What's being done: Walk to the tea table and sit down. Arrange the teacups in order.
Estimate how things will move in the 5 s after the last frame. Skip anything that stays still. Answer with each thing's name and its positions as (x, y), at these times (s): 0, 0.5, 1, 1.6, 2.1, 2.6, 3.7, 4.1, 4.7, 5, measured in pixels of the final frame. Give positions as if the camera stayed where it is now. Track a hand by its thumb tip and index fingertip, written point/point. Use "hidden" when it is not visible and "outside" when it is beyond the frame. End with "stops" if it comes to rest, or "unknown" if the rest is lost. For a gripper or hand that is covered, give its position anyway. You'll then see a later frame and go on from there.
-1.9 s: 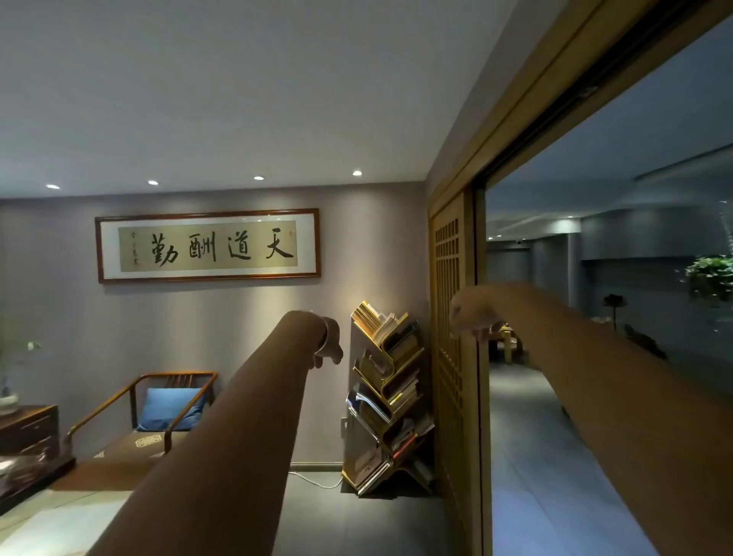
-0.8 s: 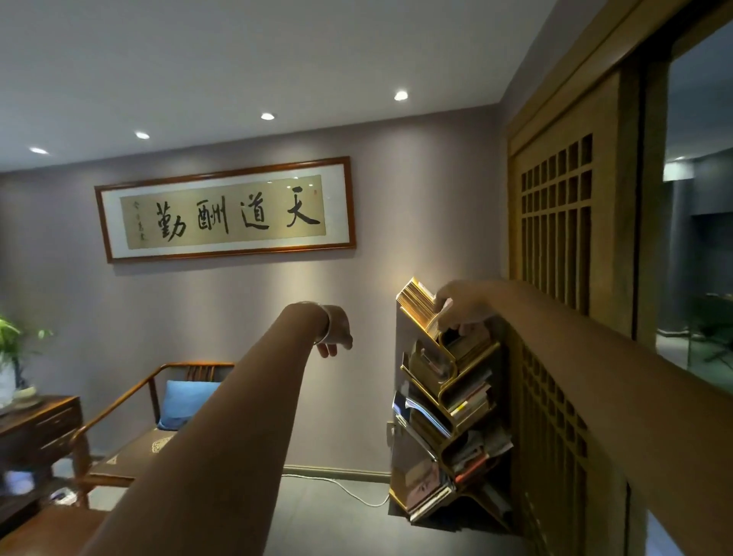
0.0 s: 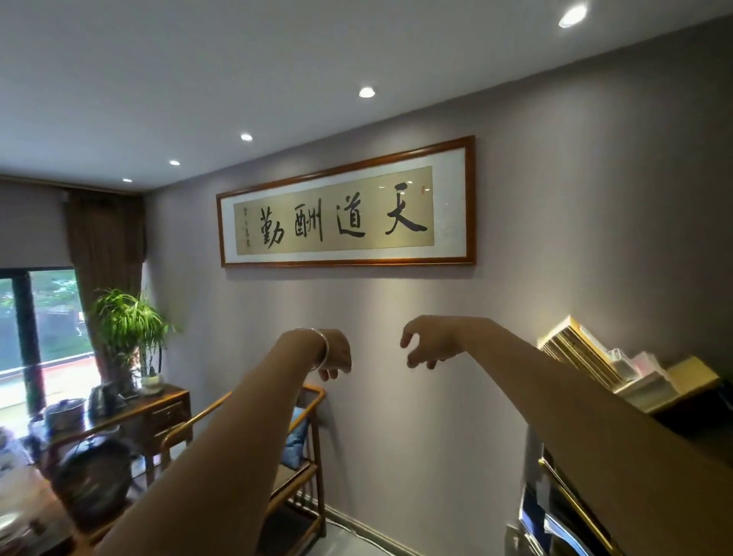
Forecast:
left hand: (346, 367)/(343, 367) (281, 319)/(277, 322) (216, 312)/(211, 314) (132, 338)/(125, 341) (23, 334)/(19, 337) outside outside outside (17, 502)/outside (14, 511)/outside
right hand: (409, 362)/(406, 346) (319, 318)/(317, 312) (261, 304)/(256, 299) (178, 322)/(168, 317) (88, 324)/(80, 321) outside outside outside (0, 492)/outside outside

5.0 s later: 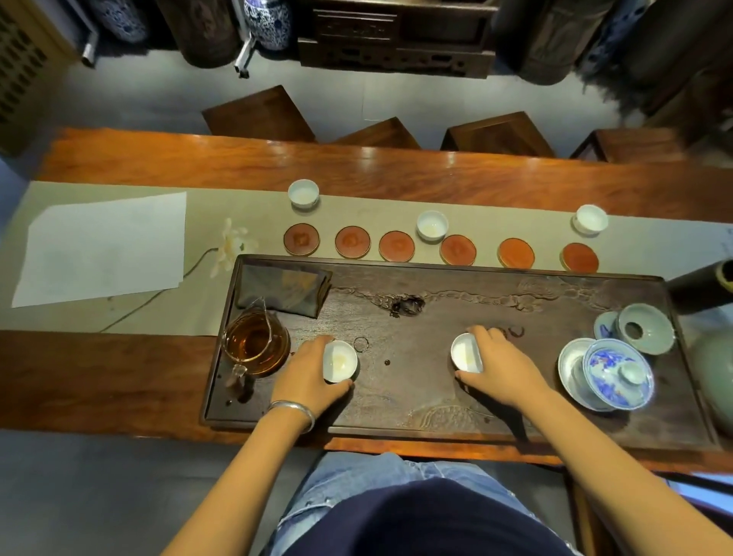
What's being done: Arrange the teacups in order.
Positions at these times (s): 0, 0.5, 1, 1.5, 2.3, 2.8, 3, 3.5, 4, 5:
small white teacup: (339, 361) (339, 272) (297, 227) (303, 228) stops
small white teacup: (466, 353) (417, 279) (356, 227) (350, 236) stops
small white teacup: (304, 194) (304, 194) (304, 194) (304, 194) (305, 191) (305, 196) (306, 196) (354, 195) (406, 236) (407, 242)
small white teacup: (432, 226) (432, 226) (432, 226) (432, 226) (426, 225) (431, 230) (432, 230) (459, 226) (480, 245) (462, 244)
left hand: (353, 381)/(336, 344) (355, 291)/(333, 262) (313, 242)/(294, 223) (315, 242)/(298, 220) (313, 194)/(298, 179) (316, 199)/(298, 187) (318, 200)/(298, 184) (368, 204)/(350, 179) (417, 243)/(404, 217) (419, 258)/(405, 229)
right hand: (457, 374)/(469, 335) (406, 299)/(420, 264) (342, 237)/(360, 218) (338, 250)/(354, 222) (397, 232)/(428, 209) (414, 233)/(444, 217) (416, 233)/(444, 218) (442, 231)/(471, 214) (467, 251)/(489, 235) (450, 252)/(468, 233)

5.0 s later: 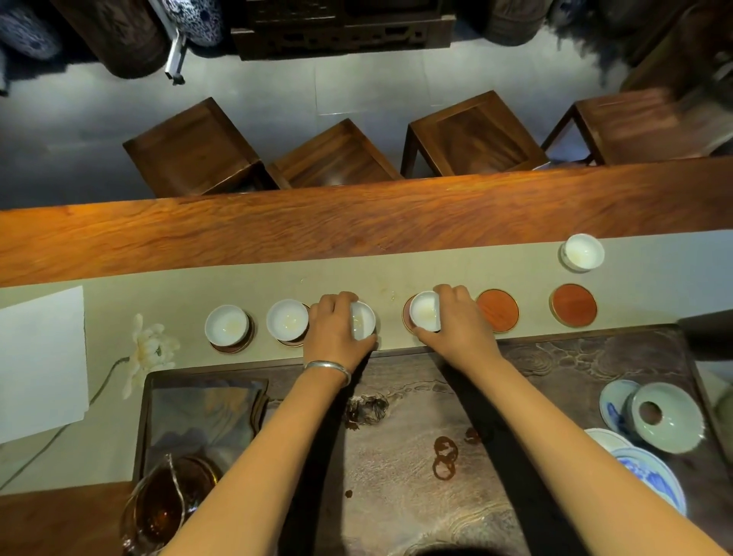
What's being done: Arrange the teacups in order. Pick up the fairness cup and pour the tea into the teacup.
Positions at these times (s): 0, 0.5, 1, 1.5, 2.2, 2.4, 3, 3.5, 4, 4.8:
small white teacup: (582, 252) (582, 252) (577, 247) (573, 248) (501, 301) (498, 304) (502, 308) stops
left hand: (376, 340)/(355, 301) (398, 358)/(400, 336) (420, 381)/(395, 361) (419, 379)/(393, 358) (420, 381)/(395, 359) (420, 382)/(395, 360) (421, 385)/(398, 360) (270, 470)/(239, 426) outside outside
right hand: (414, 326)/(434, 294) (468, 305)/(492, 276) (555, 259)/(597, 235) (554, 262)/(586, 237) (485, 314)/(502, 279) (483, 323)/(498, 283) (484, 319)/(507, 274) (347, 413)/(357, 358) (182, 544)/(197, 446) outside/(165, 464)

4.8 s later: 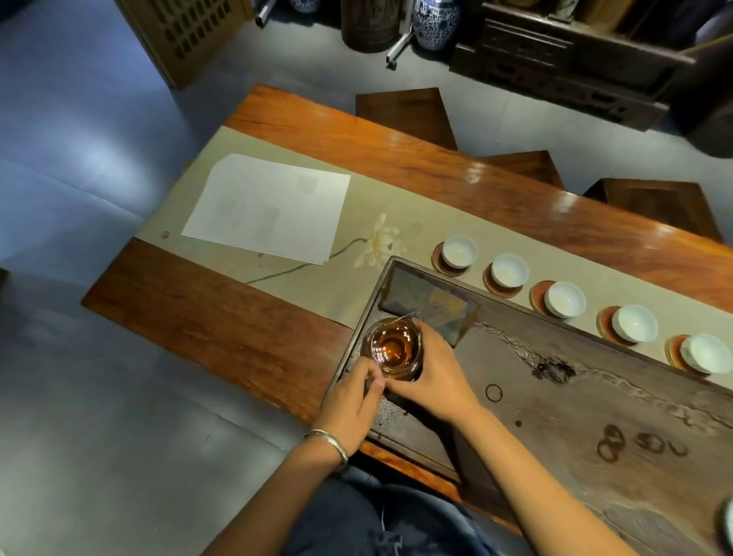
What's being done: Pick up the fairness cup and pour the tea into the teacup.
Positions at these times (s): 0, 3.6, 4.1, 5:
glass fairness cup (tea pitcher): (394, 346) (430, 243) stops
left hand: (382, 377)/(382, 381) (443, 212)/(429, 225) (441, 212)/(432, 226) (437, 215)/(429, 228)
right hand: (372, 377)/(400, 320) (411, 247)/(433, 241) (419, 239)/(435, 235) (419, 240)/(434, 234)

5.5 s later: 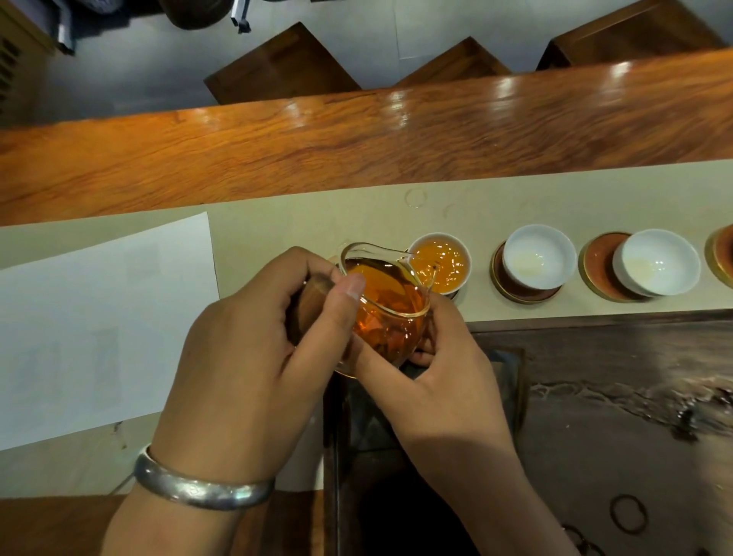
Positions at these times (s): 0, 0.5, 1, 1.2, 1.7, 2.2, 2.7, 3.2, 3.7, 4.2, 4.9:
glass fairness cup (tea pitcher): (380, 307) (382, 308) (379, 302) (380, 294) (460, 279) (597, 310) (611, 314) (591, 296) (567, 293) stops
left hand: (366, 276)/(360, 301) (368, 274)/(362, 297) (352, 278)/(356, 301) (336, 282)/(355, 300) (404, 283)/(419, 300) (603, 326)/(587, 338) (635, 306)/(594, 325) (602, 280)/(572, 307) (592, 270)/(555, 300) (605, 274)/(554, 299) (613, 265)/(566, 298)
right hand: (345, 353)/(381, 273) (349, 348)/(380, 276) (336, 351)/(386, 265) (330, 345)/(393, 256) (421, 344)/(465, 236) (559, 390)/(556, 285) (573, 379)/(561, 292) (566, 357)/(545, 282) (543, 356)/(511, 279) (547, 356)/(524, 281) (539, 347)/(504, 277)

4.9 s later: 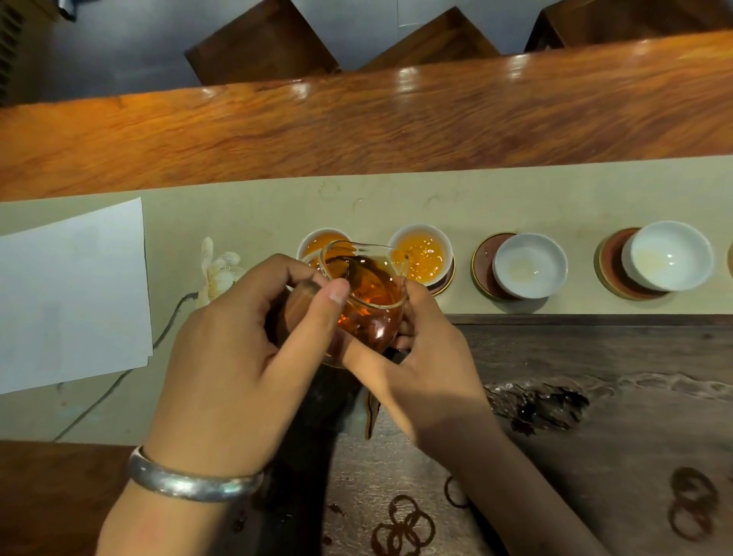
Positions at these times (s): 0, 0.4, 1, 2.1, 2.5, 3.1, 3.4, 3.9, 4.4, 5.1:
glass fairness cup (tea pitcher): (361, 300) (361, 297) (360, 299) (359, 297) (371, 299) (400, 322) (445, 325) (514, 317) (530, 307) (532, 305)
left hand: (345, 281)/(341, 305) (347, 278)/(342, 301) (347, 277)/(341, 301) (328, 299)/(340, 312) (333, 314)/(345, 327) (374, 341)/(380, 351) (425, 349)/(424, 353) (499, 328)/(488, 338) (528, 303)/(516, 320) (529, 281)/(508, 308)
right hand: (323, 345)/(354, 276) (326, 343)/(355, 277) (323, 346)/(353, 273) (317, 346)/(366, 270) (335, 355)/(392, 268) (353, 379)/(429, 280) (398, 380)/(465, 283) (472, 379)/(508, 287) (493, 363)/(501, 284) (486, 358)/(493, 288)

